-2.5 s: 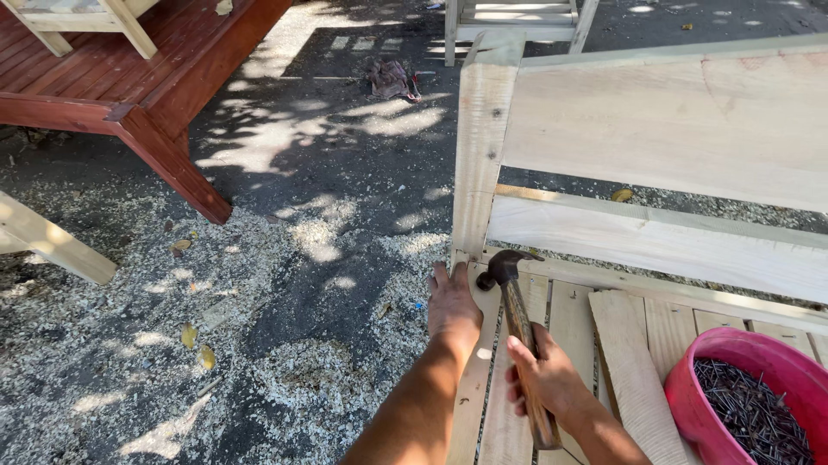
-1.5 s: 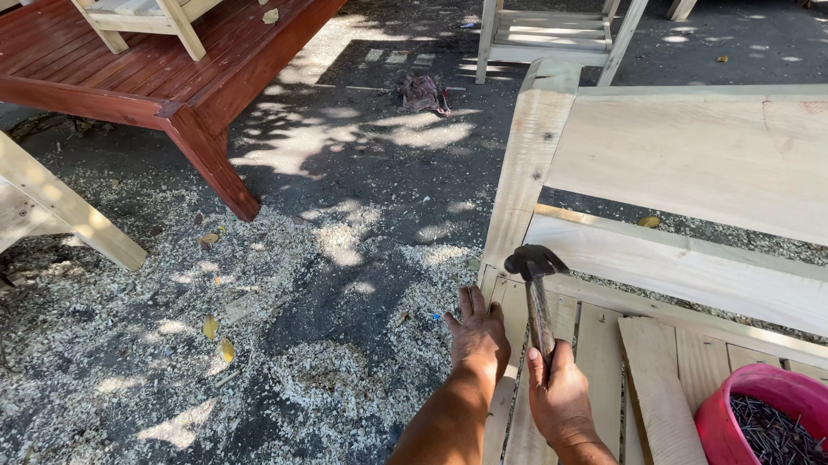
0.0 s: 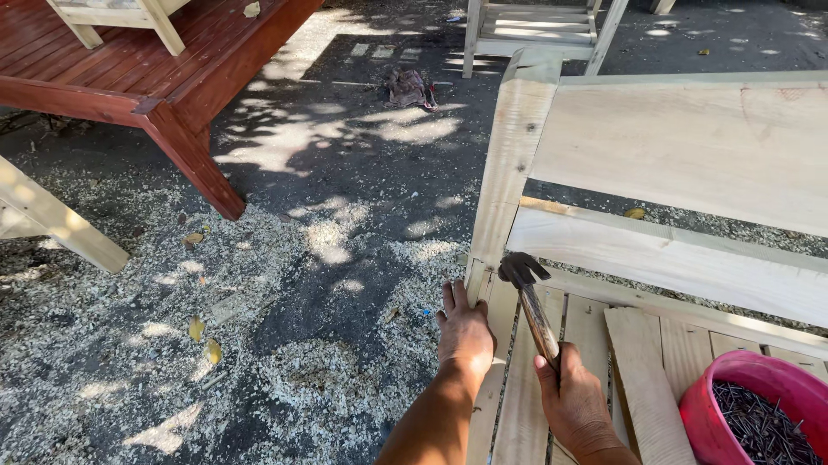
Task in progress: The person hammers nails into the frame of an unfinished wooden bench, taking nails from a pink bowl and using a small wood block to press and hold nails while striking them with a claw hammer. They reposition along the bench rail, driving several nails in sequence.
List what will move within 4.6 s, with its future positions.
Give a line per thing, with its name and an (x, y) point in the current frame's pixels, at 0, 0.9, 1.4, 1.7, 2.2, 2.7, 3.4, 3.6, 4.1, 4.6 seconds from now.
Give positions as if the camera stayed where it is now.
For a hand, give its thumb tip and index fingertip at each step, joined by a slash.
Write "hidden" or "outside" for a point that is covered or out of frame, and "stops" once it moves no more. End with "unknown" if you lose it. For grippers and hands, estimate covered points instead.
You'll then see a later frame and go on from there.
claw hammer with wooden handle: (540, 323) (544, 365) (550, 323) (552, 312) (554, 327) (542, 326) (540, 327) (534, 310) (519, 311) (519, 309)
left hand: (478, 326)/(482, 311) (461, 286)/(462, 291) (470, 288)/(470, 292) (472, 289)/(470, 289) (474, 289)/(473, 290) (471, 298)/(476, 296) (475, 336)/(475, 309) (480, 335)/(478, 319) stops
right hand: (537, 355)/(555, 359) (550, 385)/(567, 360) (554, 340)/(561, 318) (552, 328)/(556, 307) (557, 340)/(557, 315) (561, 343)/(563, 346) (540, 368)/(556, 360) (530, 350)/(543, 348) (516, 344)/(532, 344) (515, 346)/(531, 346)

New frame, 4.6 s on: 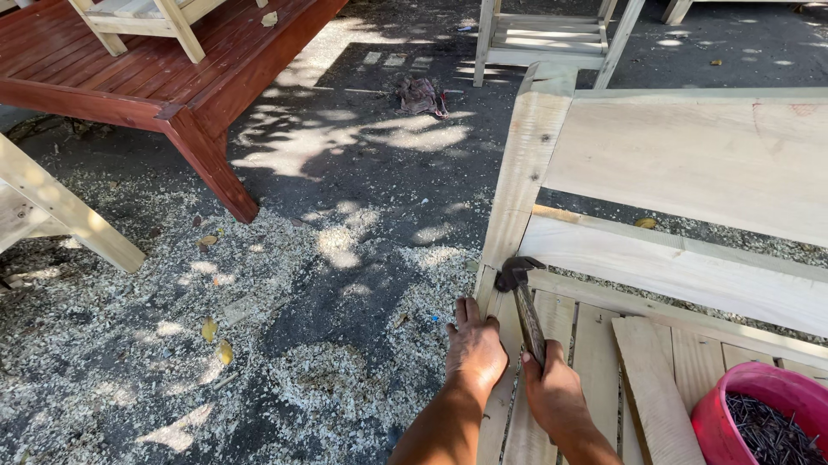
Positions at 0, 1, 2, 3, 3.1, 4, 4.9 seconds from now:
claw hammer with wooden handle: (529, 318) (531, 316) (589, 386) outside outside outside outside
pink bowl of nails: (766, 418) (766, 418) (766, 418) (766, 418) (766, 418) (765, 435) outside
left hand: (494, 343)/(489, 327) (492, 339)/(483, 305) (528, 395)/(513, 354) outside outside outside outside
right hand: (525, 354)/(541, 355) (533, 350)/(549, 352) (597, 430)/(620, 426) outside outside outside outside

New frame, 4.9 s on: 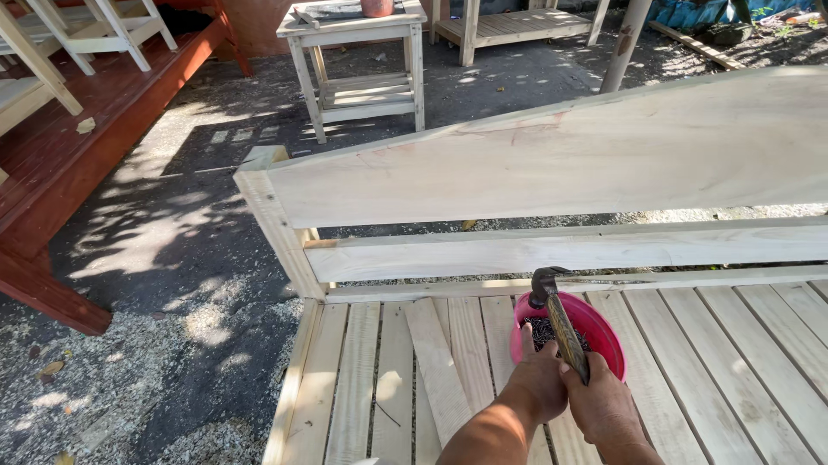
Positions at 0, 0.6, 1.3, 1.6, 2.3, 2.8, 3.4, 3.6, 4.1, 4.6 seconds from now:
claw hammer with wooden handle: (564, 333) (623, 344) (489, 333) (487, 340) (479, 346) (471, 338) (496, 335) (500, 300) (499, 281) (497, 289)
pink bowl of nails: (572, 338) (665, 376) stops
tapered wood block: (437, 368) (437, 368) (435, 371) (470, 388) (430, 388) (450, 310) (468, 303) (464, 284) (460, 279) (449, 284)
left hand: (566, 380)/(578, 365) (589, 381)/(611, 343) (456, 371)/(422, 336) (470, 345)/(459, 345) (445, 339)/(448, 351) (416, 295)/(441, 296) (477, 341)/(455, 303) (476, 324)/(458, 288) (471, 314)/(460, 278) (460, 319)/(450, 282)
right hand: (565, 365)/(582, 375) (615, 375)/(628, 383) (489, 365)/(504, 370) (485, 372)/(499, 382) (479, 380)/(492, 393) (464, 362)/(472, 375) (486, 352)/(496, 367) (494, 336)/(507, 344) (509, 334)/(521, 331) (502, 337)/(522, 335)

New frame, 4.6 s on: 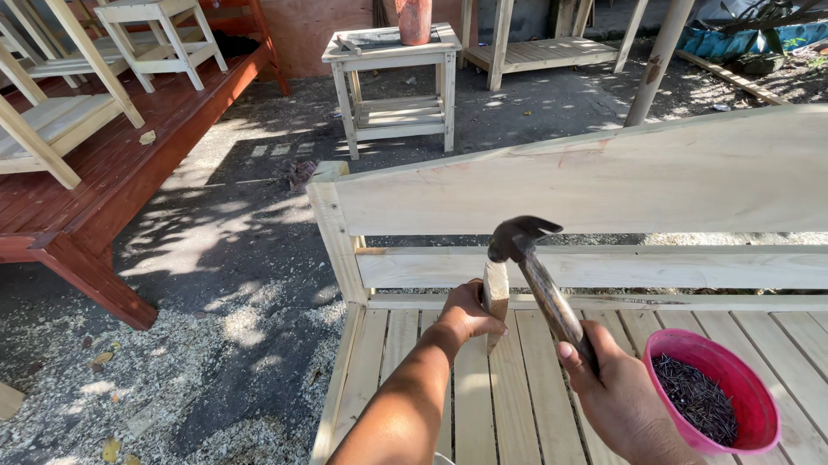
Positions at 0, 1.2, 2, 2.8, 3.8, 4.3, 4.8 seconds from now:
claw hammer with wooden handle: (552, 301) (547, 293) (567, 276) (563, 323) (547, 310) (579, 311) (523, 340)
left hand: (507, 329)/(496, 295) (501, 332)/(494, 300) (513, 306)/(496, 277) (502, 305)/(481, 273) (512, 311)/(494, 281) (506, 323)/(492, 304) (507, 321)/(492, 296)
right hand: (559, 343)/(575, 343) (554, 331)/(568, 320) (570, 320)/(577, 322) (565, 355)/(573, 372) (562, 344)/(568, 355) (586, 335)/(581, 357) (529, 342)/(514, 362)

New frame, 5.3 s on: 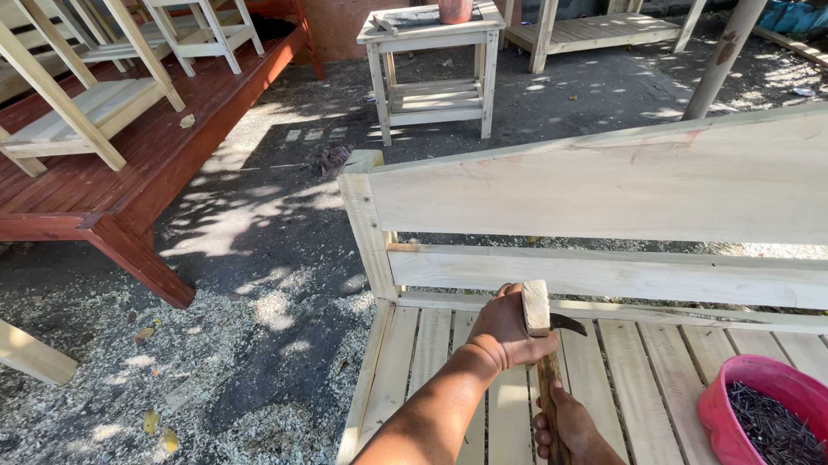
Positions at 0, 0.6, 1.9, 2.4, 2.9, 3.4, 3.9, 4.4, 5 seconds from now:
claw hammer with wooden handle: (549, 381) (586, 378) (613, 367) (681, 343) (602, 355) (635, 321) (630, 338) (619, 322) (583, 342)
tapered wood block: (536, 316) (536, 343) (539, 356) (540, 338) (539, 347) (539, 335) (534, 331) (533, 332) (538, 324)
left hand: (554, 337)/(537, 313) (558, 360)/(541, 331) (566, 378)/(554, 333) (545, 359)/(540, 284) (563, 360)/(552, 313) (557, 351)/(543, 311) (552, 348)/(532, 311) stops
right hand: (559, 385)/(543, 408) (592, 401)/(582, 417) (637, 419)/(649, 444) (699, 387)/(686, 409) (635, 408)/(648, 417) (646, 388)/(656, 378) (641, 383)/(650, 383) (627, 362)/(633, 370) (593, 385)/(602, 390)

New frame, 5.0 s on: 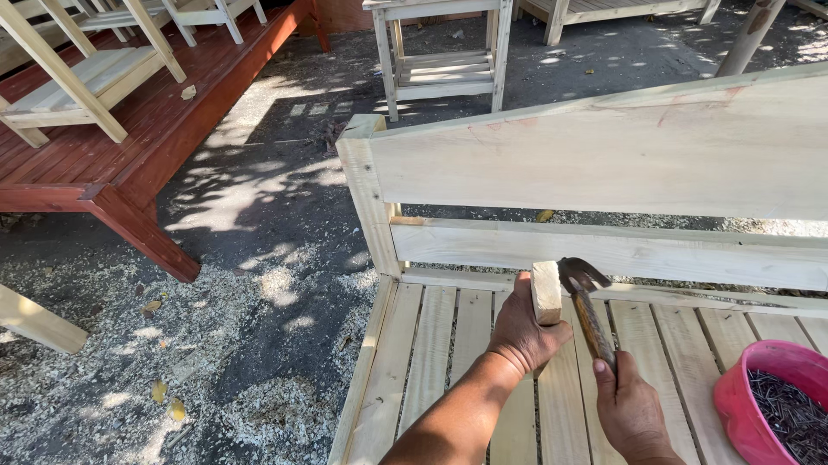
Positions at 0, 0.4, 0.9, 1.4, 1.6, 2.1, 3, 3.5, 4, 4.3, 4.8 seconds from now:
claw hammer with wooden handle: (593, 323) (579, 354) (593, 388) (647, 328) (587, 343) (587, 336) (600, 314) (586, 325) (648, 365) (648, 377) (652, 385)
tapered wood block: (546, 304) (547, 303) (544, 302) (544, 303) (545, 301) (544, 300) (544, 298) (544, 300) (581, 314) (585, 267) (603, 311)
left hand: (563, 323)/(543, 290) (565, 319)/(541, 284) (561, 320)/(540, 286) (560, 319)/(540, 285) (564, 316)/(540, 284) (565, 313)/(539, 282) (560, 315)/(536, 285) (561, 315)/(538, 282) (594, 335)/(575, 301) (611, 289)/(582, 260) (629, 325)/(610, 289)
right hand: (602, 367)/(610, 373) (577, 386)/(599, 390) (601, 428)/(615, 421) (631, 376)/(622, 387) (592, 373)/(599, 391) (592, 366)/(605, 389) (602, 348)/(608, 364) (587, 353)/(593, 375) (643, 388)/(654, 428) (651, 407)/(668, 442) (655, 413)/(670, 448)

